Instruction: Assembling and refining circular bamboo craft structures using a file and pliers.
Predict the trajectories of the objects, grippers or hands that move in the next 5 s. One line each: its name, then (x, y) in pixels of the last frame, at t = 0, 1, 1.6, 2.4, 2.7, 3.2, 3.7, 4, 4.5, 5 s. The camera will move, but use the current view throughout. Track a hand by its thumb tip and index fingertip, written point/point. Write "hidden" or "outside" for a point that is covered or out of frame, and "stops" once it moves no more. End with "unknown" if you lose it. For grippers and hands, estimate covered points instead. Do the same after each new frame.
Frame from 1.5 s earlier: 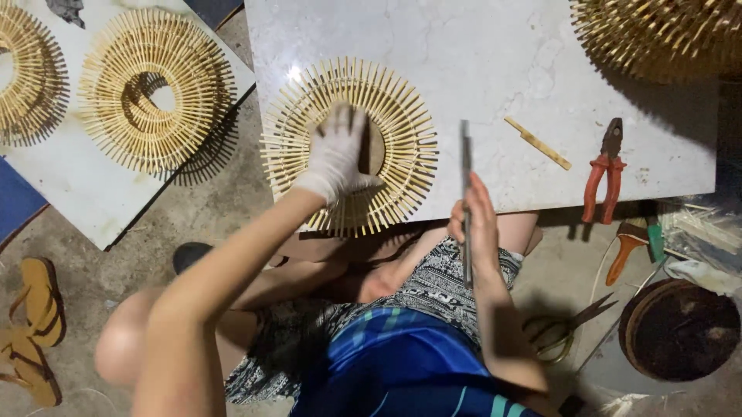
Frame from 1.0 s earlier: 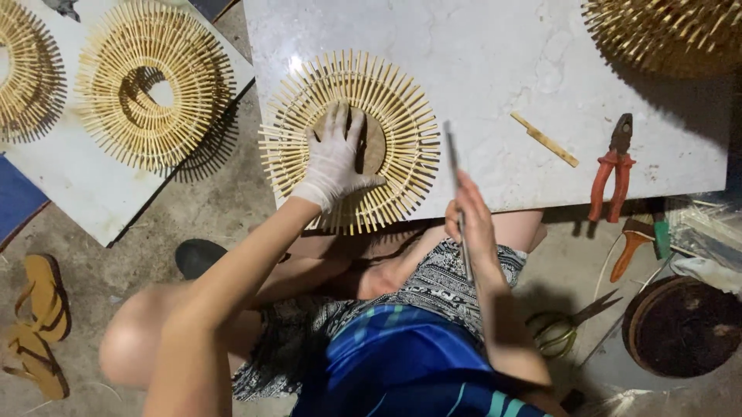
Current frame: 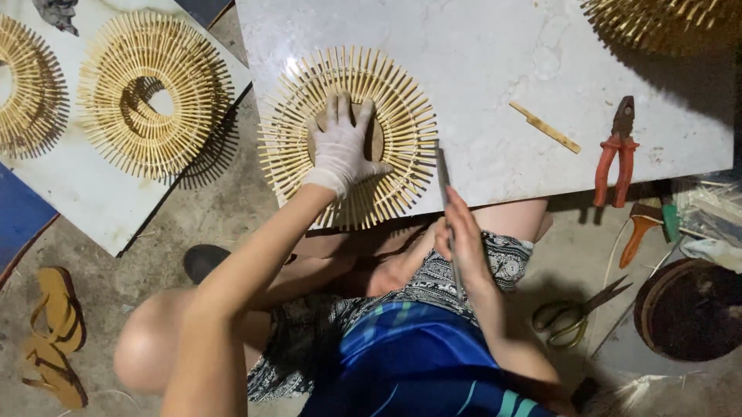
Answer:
long flat metal file: (450, 220) (462, 196) (460, 187) (475, 195) (459, 190) (458, 191) (456, 195) (474, 185) (454, 196) (470, 192)
left hand: (389, 175)/(368, 96) (373, 188)/(383, 110) (384, 175)/(360, 93) (370, 191)/(369, 105) (377, 177)/(351, 96) (373, 183)/(362, 98) (364, 190)/(371, 104) (384, 172)/(343, 113) (377, 163)/(349, 115) (402, 168)/(362, 94)
right hand: (466, 203)/(456, 187) (466, 185)/(460, 164) (453, 179)/(448, 159) (469, 182)/(465, 163) (456, 182)/(454, 163) (465, 177)/(461, 156) (459, 179)/(454, 160) (483, 172)/(477, 152) (461, 182)/(459, 162) (468, 183)/(464, 163)

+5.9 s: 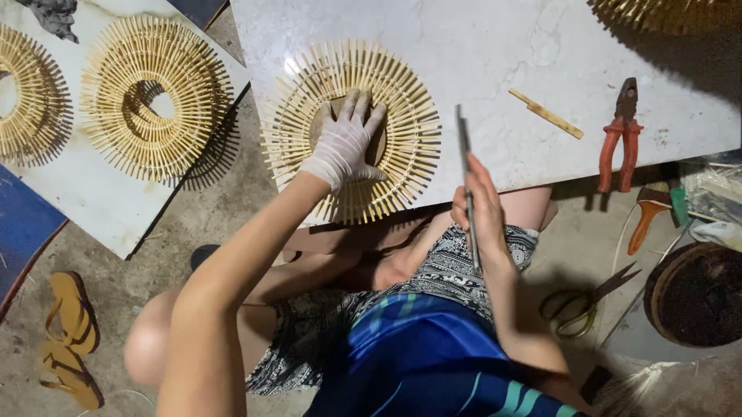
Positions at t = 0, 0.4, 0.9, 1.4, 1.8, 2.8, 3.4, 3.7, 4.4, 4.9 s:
long flat metal file: (468, 188) (466, 194) (456, 189) (470, 176) (461, 183) (457, 185) (449, 192) (466, 176) (464, 176) (482, 193)
left hand: (383, 181)/(377, 97) (393, 169)/(355, 91) (388, 176)/(366, 93) (396, 166)/(353, 90) (387, 171)/(360, 89) (377, 164)/(332, 114) (391, 166)/(351, 93) (390, 167)/(353, 92) (391, 161)/(343, 88) (383, 173)/(347, 97)
right hand: (463, 180)/(456, 159) (464, 185)/(460, 164) (466, 179)/(461, 156) (466, 168)/(464, 147) (464, 166)/(459, 146) (463, 169)/(459, 148) (462, 184)/(459, 163) (455, 168)/(449, 148) (460, 163)/(454, 141) (486, 177)/(484, 156)

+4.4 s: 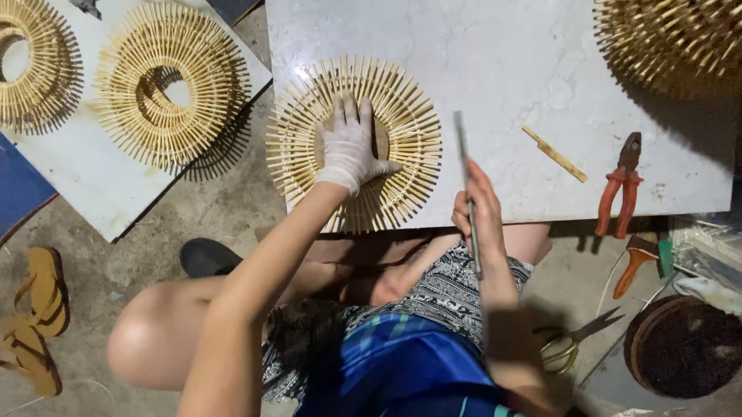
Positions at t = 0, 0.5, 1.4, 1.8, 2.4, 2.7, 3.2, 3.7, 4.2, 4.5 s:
circular bamboo spoke frame with wooden center disc: (354, 144) (351, 140) (362, 143) (365, 131) (371, 132) (368, 143) (375, 135) (360, 122) stops
long flat metal file: (468, 195) (484, 214) (481, 184) (470, 217) (491, 179) (486, 180) (494, 195) (504, 186) (477, 179) (463, 201)
left hand: (398, 170)/(360, 91) (389, 181)/(364, 101) (377, 153)/(332, 122) (403, 166)/(372, 92) (409, 168)/(377, 93) (408, 169)/(371, 98) (397, 135)/(361, 99) (378, 129)/(351, 99) (379, 125)/(351, 97) (378, 117)/(346, 96)
right hand: (467, 181)/(463, 159) (491, 199)/(490, 177) (481, 171)/(471, 151) (488, 197)/(489, 172) (489, 170)/(485, 146) (486, 162)/(480, 138) (494, 171)/(487, 152) (506, 174)/(502, 150) (486, 166)/(483, 144) (467, 186)/(466, 163)

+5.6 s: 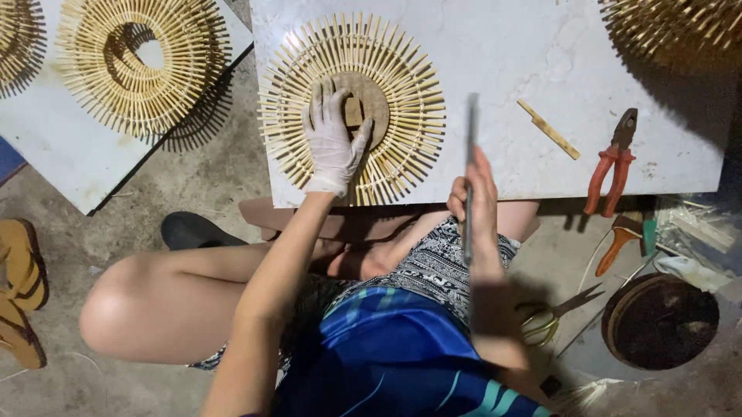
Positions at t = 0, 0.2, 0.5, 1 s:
circular bamboo spoke frame with wooden center disc: (351, 110) (351, 107) (355, 111) (381, 117)
long flat metal file: (470, 178) (467, 171) (481, 155) (542, 105)
left hand: (369, 117)/(339, 88) (366, 117)/(341, 85) (303, 116)/(266, 95) (299, 118)/(318, 116)
right hand: (475, 166)/(472, 143) (468, 160)/(465, 137) (488, 140)/(484, 115) (522, 111)/(511, 78)

